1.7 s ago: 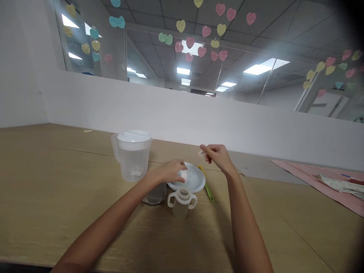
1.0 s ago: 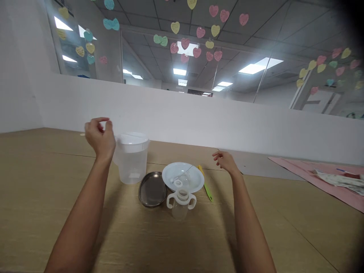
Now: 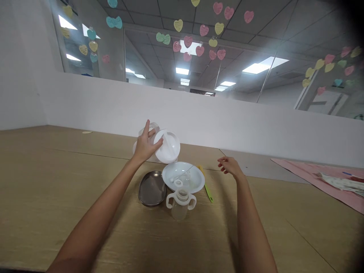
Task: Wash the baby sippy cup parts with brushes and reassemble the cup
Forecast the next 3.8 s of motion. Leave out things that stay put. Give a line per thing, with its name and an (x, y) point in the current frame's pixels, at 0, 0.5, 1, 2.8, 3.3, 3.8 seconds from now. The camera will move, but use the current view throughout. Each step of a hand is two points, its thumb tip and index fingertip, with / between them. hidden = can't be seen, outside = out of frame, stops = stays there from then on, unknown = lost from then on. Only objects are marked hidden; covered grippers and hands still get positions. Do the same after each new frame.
translucent lidded pitcher: (156, 144) (157, 145) (162, 157) (146, 146) (139, 150) (133, 154)
left hand: (162, 140)/(147, 120) (162, 139)/(147, 121) (177, 151)/(170, 123) (161, 141)/(150, 119) unknown
right hand: (219, 161)/(218, 162) (223, 156)/(221, 156) (222, 156)/(220, 157) (222, 157)/(219, 158) (215, 165)/(216, 168) (203, 191)/(207, 190)

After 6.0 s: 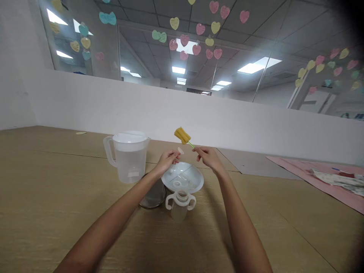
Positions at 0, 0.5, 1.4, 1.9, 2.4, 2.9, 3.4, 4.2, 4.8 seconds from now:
weighted straw with disc: (177, 154) (170, 152) (152, 171) (149, 178) (146, 186) stops
clear dome cap: (181, 176) (181, 176) (181, 176) (178, 173) (175, 157) (172, 156) (177, 150) (156, 182) (159, 183)
yellow sponge brush with green handle: (192, 146) (189, 153) (198, 150) (198, 153) (197, 161) (188, 162) (195, 156) (199, 164) (203, 161)
left hand: (179, 152)/(180, 156) (177, 149)/(177, 150) (164, 163)/(159, 168) (180, 173)/(179, 169) (177, 159)/(175, 147) (174, 162)/(180, 138) (182, 158)/(181, 157) (154, 187)/(158, 180) (188, 181)/(190, 179)
right hand: (196, 147)/(193, 151) (193, 156)/(192, 164) (202, 153)/(201, 157) (202, 157)/(202, 161) (202, 163)/(204, 168) (193, 164)/(196, 169) (200, 158)/(200, 164) (202, 164)/(206, 170) (206, 162)/(212, 168)

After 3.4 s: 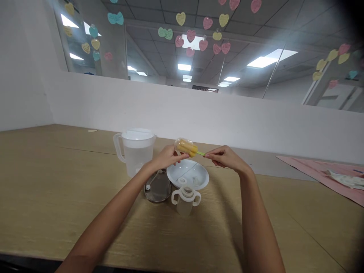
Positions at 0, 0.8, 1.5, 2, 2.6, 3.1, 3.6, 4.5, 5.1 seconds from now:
white screw collar ring: (183, 180) (183, 180) (183, 180) (183, 180) (183, 180) (184, 168) (186, 153) (187, 154) (159, 188)
clear silicone nipple: (194, 180) (194, 180) (195, 177) (184, 157) (159, 190) stops
clear dome cap: (184, 146) (163, 177) stops
yellow sponge brush with green handle: (201, 153) (205, 161) (209, 158) (206, 152) (207, 166) (209, 170) (204, 166) (208, 159) (209, 161)
left hand: (188, 155)/(187, 154) (160, 182)/(164, 176) (194, 178)/(196, 176) (178, 157)/(179, 156) (173, 178)/(173, 178) (186, 184)/(187, 183) (188, 157)/(184, 159) (184, 160)/(184, 147) (168, 189)/(160, 185)
right hand: (206, 156)/(206, 161) (208, 162)/(211, 168) (212, 160)/(218, 166) (211, 156)/(213, 161) (215, 170)/(211, 167) (218, 173)/(214, 172) (215, 169)/(210, 167) (217, 163)/(212, 159) (217, 165)/(214, 162)

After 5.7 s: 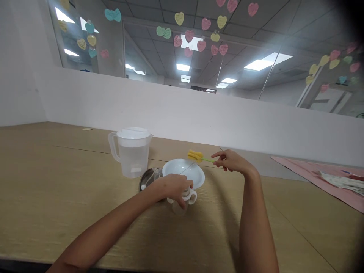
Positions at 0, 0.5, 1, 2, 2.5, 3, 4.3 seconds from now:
two-handled sippy cup body: (181, 201) (176, 155) (179, 164) (190, 204) stops
weighted straw with disc: (148, 180) (148, 180) (148, 180) (148, 180) (145, 183) (162, 157) (181, 153)
yellow sponge brush with green handle: (208, 159) (207, 146) (194, 163) (210, 182) stops
thin wire straw brush: (185, 168) (185, 168) (185, 168) (185, 168) (184, 175) (191, 138) (200, 134)
left hand: (188, 210)/(193, 190) (184, 164)/(182, 150) (181, 164)/(189, 159) (201, 207)/(195, 190) (164, 180)/(159, 178) (163, 160)/(163, 162) (186, 156)/(185, 160)
right hand: (215, 164)/(212, 159) (216, 155)/(211, 149) (200, 166)/(195, 164) (206, 177)/(207, 177) (187, 173)/(186, 173) (190, 147)/(192, 136) (190, 146)/(190, 145)

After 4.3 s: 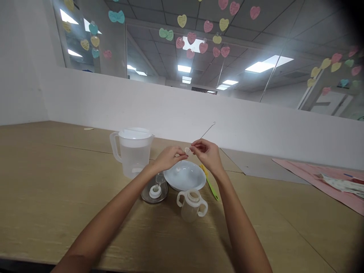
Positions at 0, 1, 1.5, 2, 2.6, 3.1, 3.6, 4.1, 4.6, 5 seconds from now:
white screw collar ring: (155, 192) (155, 192) (155, 192) (155, 192) (155, 192) (155, 192) (155, 192) (158, 186) (168, 189) (178, 191)
weighted straw with disc: (183, 153) (193, 167) (187, 161) (187, 160) (184, 175) (195, 168) (195, 204) stops
thin wire straw brush: (204, 135) (196, 157) (197, 149) (223, 143) hidden hidden (197, 173) stops
left hand: (188, 156)/(187, 161) (197, 161)/(197, 166) (194, 156)/(194, 159) (191, 157)/(191, 160) (185, 175)/(185, 179) (196, 163)/(199, 167) (184, 178)/(188, 178) (156, 183)/(159, 182) (188, 160)/(192, 162) (195, 165)/(204, 165)
right hand: (192, 147)/(192, 146) (196, 140)/(195, 155) (203, 139)/(199, 145) (259, 131)/(244, 137) (207, 146)/(206, 151) (204, 153)/(203, 154) (201, 149)/(200, 155) (200, 150)/(198, 155) (183, 155)/(178, 149) (193, 156)/(190, 153)

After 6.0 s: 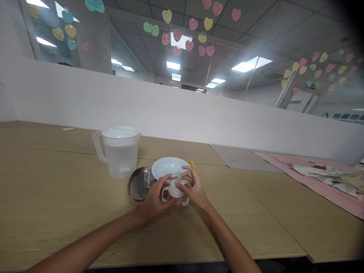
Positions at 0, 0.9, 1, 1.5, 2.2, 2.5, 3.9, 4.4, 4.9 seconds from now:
clear dome cap: (148, 177) (148, 177) (148, 177) (148, 177) (145, 163) (175, 179) stops
left hand: (176, 198)/(172, 177) (173, 197)/(172, 177) (173, 197)/(171, 177) (172, 196)/(169, 184) (149, 167)/(144, 160) (172, 189)/(179, 177) (172, 192)/(175, 174) (174, 199)/(169, 172) (175, 199)/(170, 174)
right hand: (179, 184)/(183, 169) (179, 187)/(179, 175) (179, 186)/(179, 174) (172, 188)/(176, 182) (171, 189)/(178, 176) (172, 189)/(181, 172) (171, 191)/(177, 174) (177, 188)/(177, 175) (176, 189)/(178, 175)

